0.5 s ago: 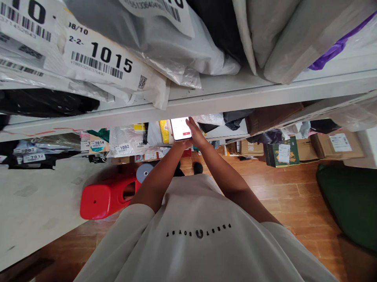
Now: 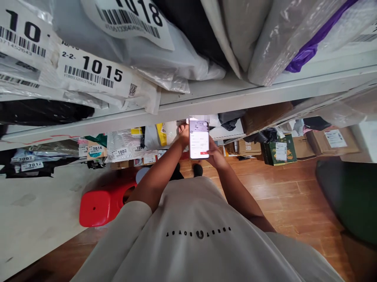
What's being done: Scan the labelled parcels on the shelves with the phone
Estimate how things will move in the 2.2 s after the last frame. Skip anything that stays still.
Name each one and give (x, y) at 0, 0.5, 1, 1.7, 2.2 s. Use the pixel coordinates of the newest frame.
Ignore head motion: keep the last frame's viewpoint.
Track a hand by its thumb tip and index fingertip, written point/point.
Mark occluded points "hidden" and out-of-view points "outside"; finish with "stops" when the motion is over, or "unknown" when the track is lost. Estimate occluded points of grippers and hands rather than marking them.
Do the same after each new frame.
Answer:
smartphone: (199, 139) (248, 157) (239, 155) (228, 155) (231, 157)
black mailer bag: (205, 127) (207, 126) (191, 130) (192, 133) (199, 133)
right hand: (205, 152)/(201, 133) (252, 167)/(249, 153) (242, 167)/(241, 153) (231, 167)/(230, 151) (233, 169)/(234, 154)

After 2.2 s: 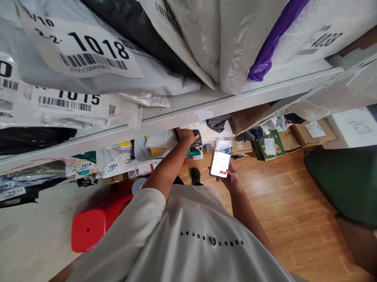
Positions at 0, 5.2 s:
smartphone: (221, 160) (197, 151)
right hand: (225, 171)/(224, 156) (199, 164)/(197, 144)

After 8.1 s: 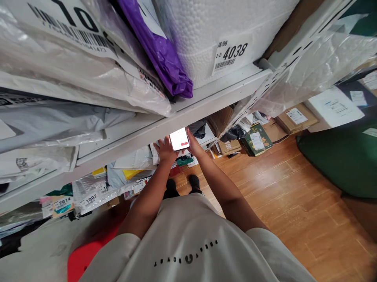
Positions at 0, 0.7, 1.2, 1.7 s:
smartphone: hidden (182, 150) (189, 155) (215, 161)
white plastic mailer bag: (158, 150) (159, 150) (159, 150) (165, 143)

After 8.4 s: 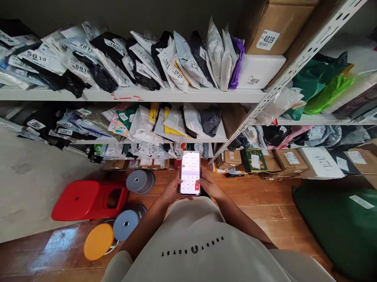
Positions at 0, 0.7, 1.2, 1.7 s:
smartphone: (190, 173) (200, 177) (213, 165) (207, 154)
left hand: (184, 182)/(190, 167) (192, 192)/(198, 169) (205, 167)/(207, 164) unknown
right hand: (196, 182)/(192, 164) (202, 175)/(201, 169) (219, 161)/(212, 160) (209, 152)/(206, 152)

